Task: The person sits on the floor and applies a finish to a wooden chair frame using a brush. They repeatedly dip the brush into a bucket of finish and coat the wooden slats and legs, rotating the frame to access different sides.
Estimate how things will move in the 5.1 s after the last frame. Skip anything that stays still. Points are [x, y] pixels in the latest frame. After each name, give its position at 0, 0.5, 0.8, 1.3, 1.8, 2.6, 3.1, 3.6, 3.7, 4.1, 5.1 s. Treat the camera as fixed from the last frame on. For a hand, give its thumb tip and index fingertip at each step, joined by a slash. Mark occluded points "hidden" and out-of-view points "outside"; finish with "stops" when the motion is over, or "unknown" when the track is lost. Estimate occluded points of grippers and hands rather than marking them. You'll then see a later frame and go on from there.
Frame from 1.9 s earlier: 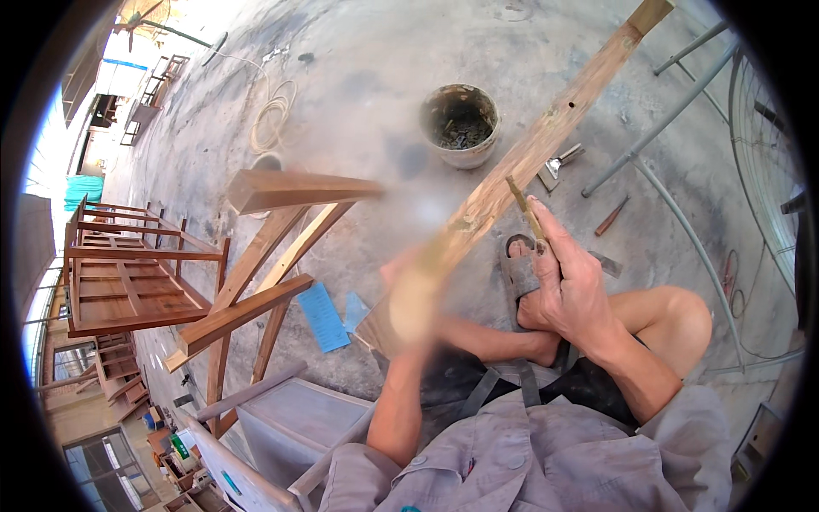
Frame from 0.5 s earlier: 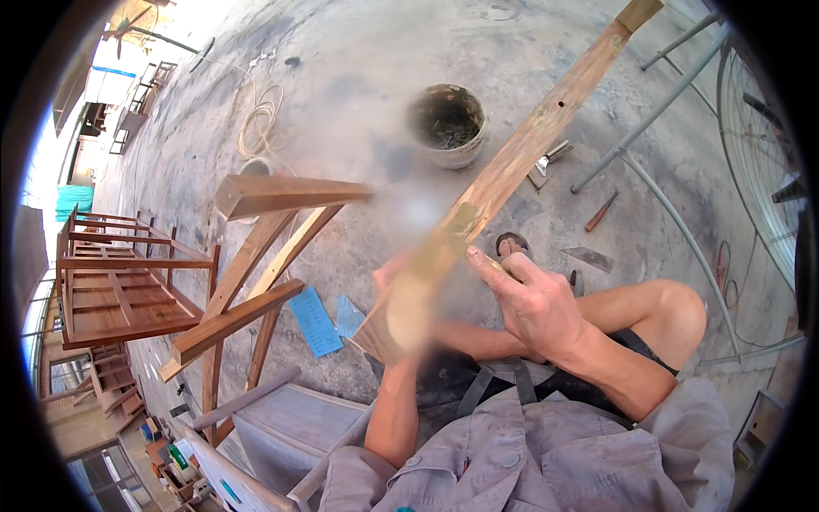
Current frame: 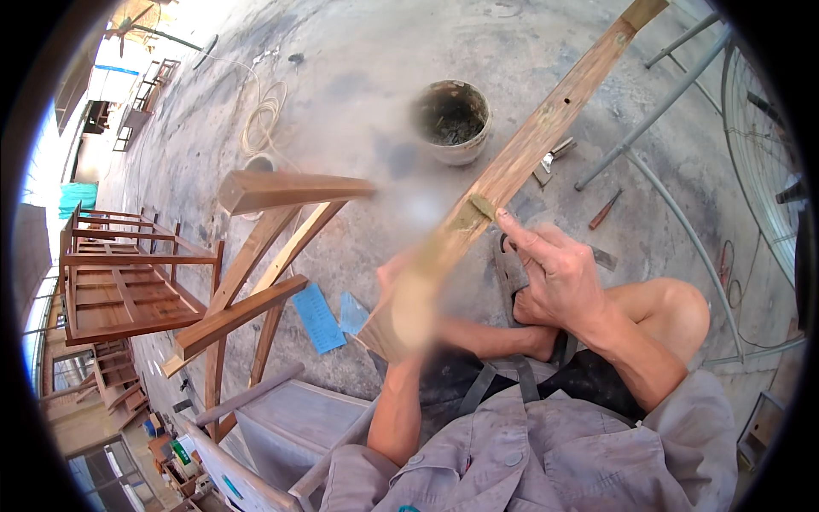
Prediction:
wooden chair frame with two curved rails: [514, 166] [507, 171] [510, 166] [510, 156] [513, 157] [493, 168] [491, 164] [492, 168] [490, 165] [493, 160] [483, 155]
narrow filler-coated putty knife: [494, 216] [481, 239] [481, 239] [501, 217] [494, 212] [453, 248] [446, 242] [460, 282] [457, 271] [456, 228] [597, 176]
left hand: [436, 267]/[421, 256] [441, 261]/[424, 255] [431, 264]/[417, 258] [436, 263]/[410, 255] [426, 265]/[413, 255] [428, 256]/[412, 249] [424, 261]/[415, 247] [417, 263]/[407, 253] [418, 269]/[405, 253] [418, 258]/[411, 247] [421, 253]/[398, 242]
right hand: [518, 268]/[500, 223] [492, 283]/[493, 234] [485, 293]/[491, 236] [492, 283]/[486, 235] [520, 252]/[501, 216] [458, 308]/[451, 249] [448, 311]/[453, 240] [473, 317]/[457, 276] [464, 311]/[445, 267] [452, 300]/[454, 234] [600, 205]/[593, 164]

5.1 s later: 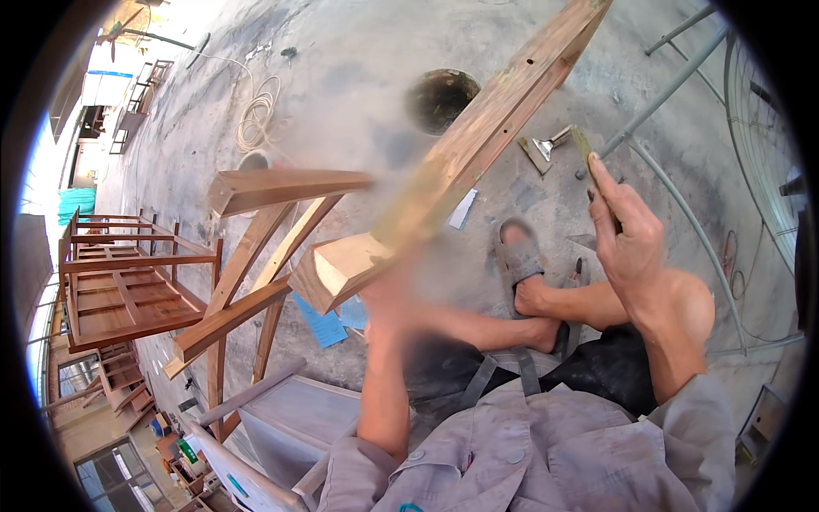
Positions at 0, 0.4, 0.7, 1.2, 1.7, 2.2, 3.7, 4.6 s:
wooden chair frame with two curved rails: [471, 143] [471, 136] [468, 135] [457, 142] [469, 135] [452, 125] [387, 206] [296, 315]
narrow filler-coated putty knife: [592, 164] [468, 197] [432, 215] [416, 259] [443, 283] [664, 158] [535, 96] [354, 249]
left hand: [410, 248]/[385, 237] [406, 247]/[386, 236] [406, 250]/[388, 237] [408, 252]/[386, 237] [406, 246]/[375, 233] [402, 219]/[360, 213] [317, 320]/[297, 307] [288, 390]/[276, 386]
right hand: [596, 194]/[588, 151] [503, 235]/[478, 193] [480, 237]/[442, 202] [433, 307]/[418, 258] [492, 318]/[450, 283] [665, 174]/[646, 165] [502, 110]/[484, 111] [334, 263]/[334, 255]

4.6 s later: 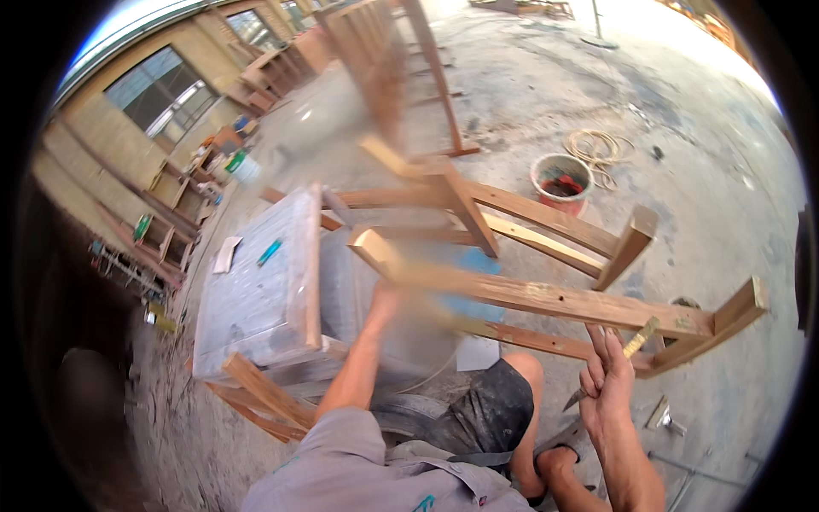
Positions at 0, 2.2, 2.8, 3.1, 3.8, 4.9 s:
wooden chair frame with two curved rails: [544, 302] [583, 250] [595, 263] stops
narrow filler-coated putty knife: [631, 348] [625, 480] [608, 508] [609, 509] stops
left hand: [417, 287]/[412, 271] [412, 252]/[399, 236] [463, 390]/[469, 377] [474, 394]/[475, 383] [469, 386]/[466, 379] [432, 396]/[428, 396]
right hand: [614, 334]/[606, 324] [622, 483]/[624, 479] [603, 510]/[603, 510] [615, 501]/[619, 504] [590, 483]/[595, 484] [569, 465]/[577, 463]

